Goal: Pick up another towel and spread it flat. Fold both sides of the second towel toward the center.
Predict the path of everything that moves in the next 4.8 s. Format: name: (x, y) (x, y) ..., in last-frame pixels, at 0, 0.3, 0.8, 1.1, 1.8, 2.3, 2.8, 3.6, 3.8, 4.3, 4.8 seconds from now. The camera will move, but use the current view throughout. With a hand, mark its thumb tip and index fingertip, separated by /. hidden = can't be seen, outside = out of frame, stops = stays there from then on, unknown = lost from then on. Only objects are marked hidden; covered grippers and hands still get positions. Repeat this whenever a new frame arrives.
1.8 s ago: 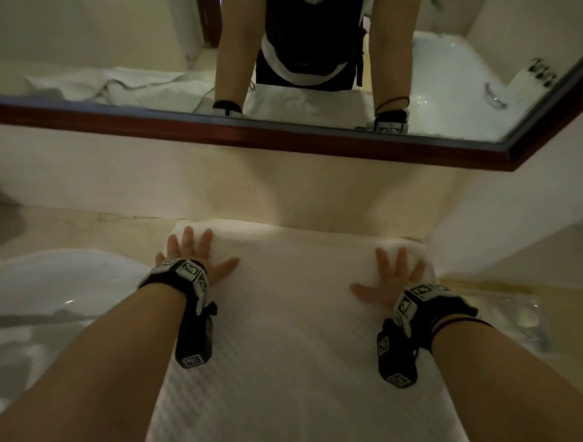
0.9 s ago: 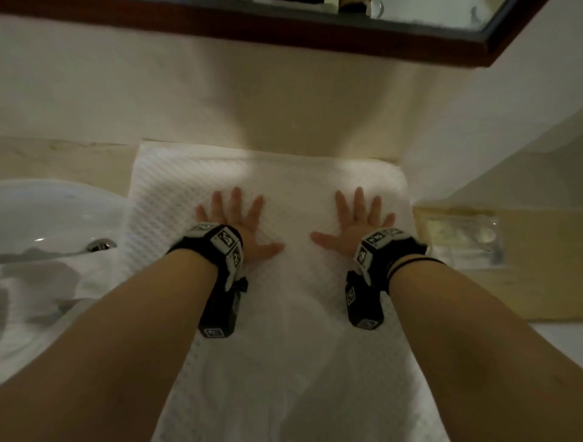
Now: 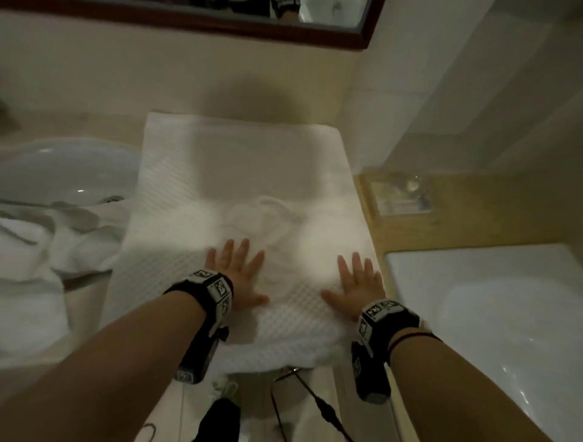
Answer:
white waffle-textured towel: (255, 232) (253, 243) (256, 255) (258, 267) (243, 272) (244, 268) (243, 268) (237, 264) (244, 267) (238, 268) (227, 269)
left hand: (268, 295)/(259, 250) (244, 303)/(227, 264) (225, 321)/(221, 290) (236, 357)/(242, 305) (218, 361)/(228, 308) (99, 361)/(84, 331) (130, 371)/(110, 354) (105, 357)/(116, 345) (132, 313)/(143, 300) (122, 306)/(117, 288) (92, 321)/(130, 299)
right hand: (323, 291)/(340, 257) (344, 289)/(366, 263) (341, 363)/(373, 339) (363, 346)/(369, 335) (395, 372)/(402, 357) (280, 324)/(288, 292) (286, 323)/(290, 294) (290, 328)/(298, 298) (306, 313)/(313, 284) (304, 323)/(313, 305) (104, 389)/(147, 360)

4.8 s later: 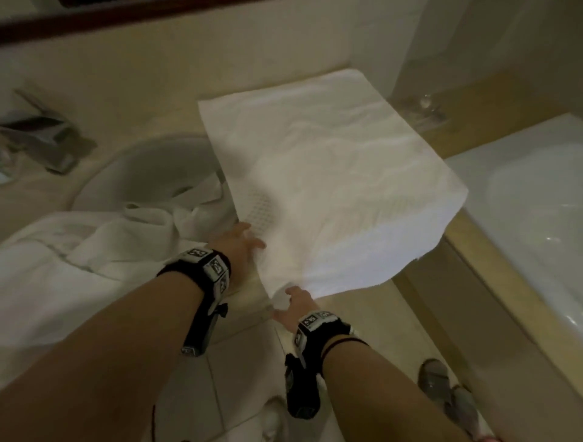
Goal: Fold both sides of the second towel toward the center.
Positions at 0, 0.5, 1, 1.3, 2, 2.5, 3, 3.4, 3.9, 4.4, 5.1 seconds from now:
white waffle-textured towel: (332, 187) (327, 180) (332, 170) (369, 165) (402, 165) (402, 161) (380, 143) (336, 139) (345, 136) (348, 136) (358, 139)
left hand: (247, 258)/(264, 238) (247, 244)/(271, 234) (267, 217)/(280, 208) (313, 149)/(314, 150) (416, 122)/(416, 129) (416, 129)/(411, 138) (316, 97)/(310, 85) (292, 99)/(276, 97) (290, 98)/(277, 105) (293, 96)/(286, 104) (292, 97)/(282, 104)
right hand: (273, 310)/(288, 288) (275, 285)/(281, 284) (337, 244)/(343, 243) (407, 236)/(409, 239) (475, 202)/(465, 210) (462, 177)/(470, 180) (422, 116)/(420, 125) (342, 98)/(354, 96) (368, 81)/(367, 84) (365, 76)/(367, 80) (372, 88)/(379, 106)

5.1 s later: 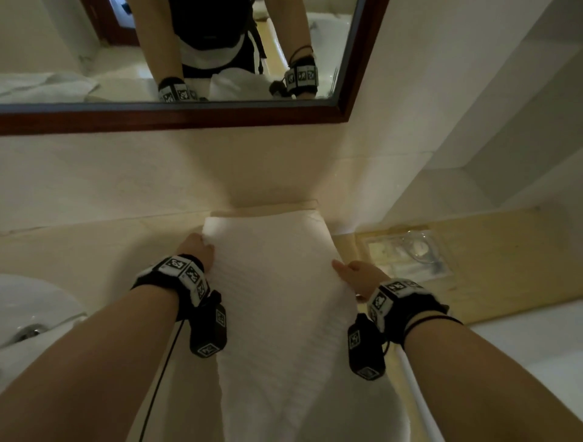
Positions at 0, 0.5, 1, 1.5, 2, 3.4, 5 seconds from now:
white waffle-textured towel: (287, 337) (273, 340) (257, 329) (254, 314) (258, 331) (238, 364) (238, 417)
left hand: (210, 243)/(200, 242) (180, 237)/(167, 238) (202, 253)/(189, 241) (178, 228)/(166, 223) (174, 275)/(165, 280) (145, 263)/(136, 255) (157, 436)/(153, 428)
right hand: (328, 262)/(338, 281) (337, 305)/(342, 304) (290, 234)/(295, 225) (291, 237)/(287, 232) (288, 252)/(308, 249) (297, 228)/(297, 234) (320, 414)/(324, 416)

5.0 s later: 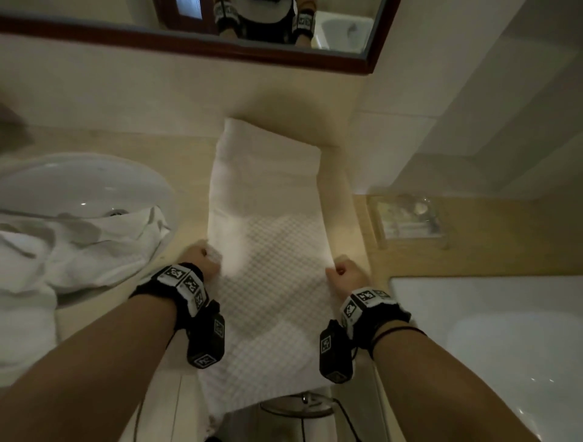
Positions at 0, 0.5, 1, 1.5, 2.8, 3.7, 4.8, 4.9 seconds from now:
white waffle-textured towel: (271, 260) (272, 261) (270, 268) (268, 266) (256, 288) (256, 289) (260, 266) (258, 271)
left hand: (217, 260)/(212, 260) (209, 306)/(202, 300) (204, 346)/(200, 347) (199, 368)/(190, 353) (200, 420)/(201, 411) (179, 439)/(179, 440) (229, 355)/(221, 297) (220, 362)/(211, 302)
right hand: (327, 266)/(329, 271) (340, 354)/(347, 355) (347, 345)/(350, 345) (336, 358)/(340, 358) (320, 403)/(323, 396) (327, 400)/(326, 403) (283, 341)/(314, 301) (293, 346)/(324, 317)

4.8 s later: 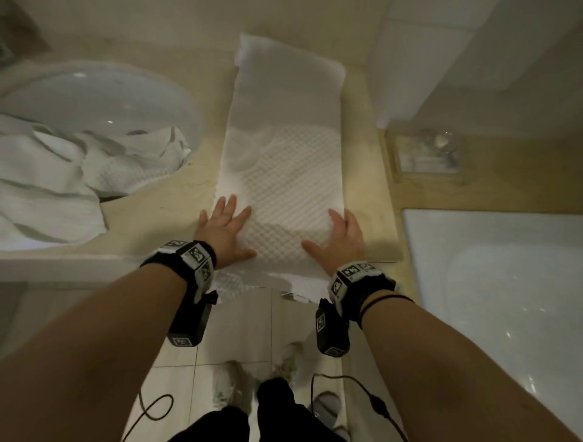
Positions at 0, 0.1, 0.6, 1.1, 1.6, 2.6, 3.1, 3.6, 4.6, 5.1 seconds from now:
white waffle-textured towel: (284, 173) (283, 177) (281, 183) (283, 173) (290, 124) (281, 122) (279, 130) (280, 133) (274, 148) (272, 149)
left hand: (256, 250)/(247, 203) (248, 256)/(238, 206) (218, 244)/(211, 234) (237, 173)/(214, 158) (252, 109)/(244, 85) (233, 182)/(242, 169) (244, 182)/(239, 179) (244, 199)/(256, 181) (248, 205)/(254, 195) (234, 251)/(239, 213)
right hand: (304, 240)/(334, 210) (314, 245)/(342, 224) (329, 246)/(347, 256) (328, 192)/(335, 205) (331, 152)/(337, 138) (324, 192)/(316, 176) (292, 210)/(284, 195) (292, 195)/(288, 187) (273, 203)/(281, 193) (276, 216)/(284, 205)

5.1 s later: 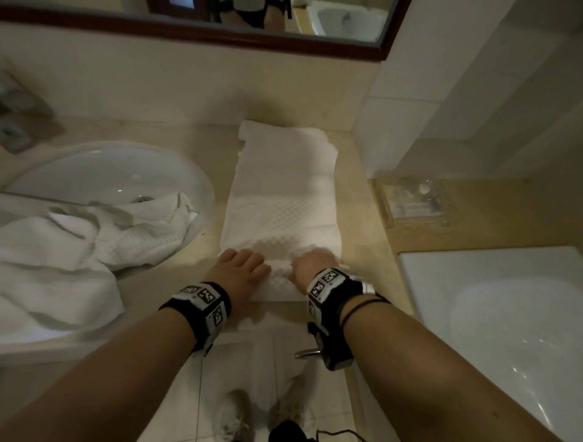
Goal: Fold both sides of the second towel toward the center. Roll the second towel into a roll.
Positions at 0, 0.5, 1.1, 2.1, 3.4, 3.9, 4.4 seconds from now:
white waffle-textured towel: (282, 219) (284, 212) (283, 208) (290, 195) (284, 176) (285, 190) (283, 186)
left hand: (255, 324)/(255, 282) (268, 265)/(273, 253) (268, 258)/(270, 239) (274, 233)/(275, 223) (268, 217)/(281, 184) (270, 226)/(278, 211) (269, 225)/(284, 184)
right hand: (290, 281)/(295, 268) (294, 278)/(295, 253) (300, 259)/(292, 235) (295, 242)/(294, 222) (291, 206)/(294, 201) (303, 231)/(293, 195) (295, 211)/(289, 189)

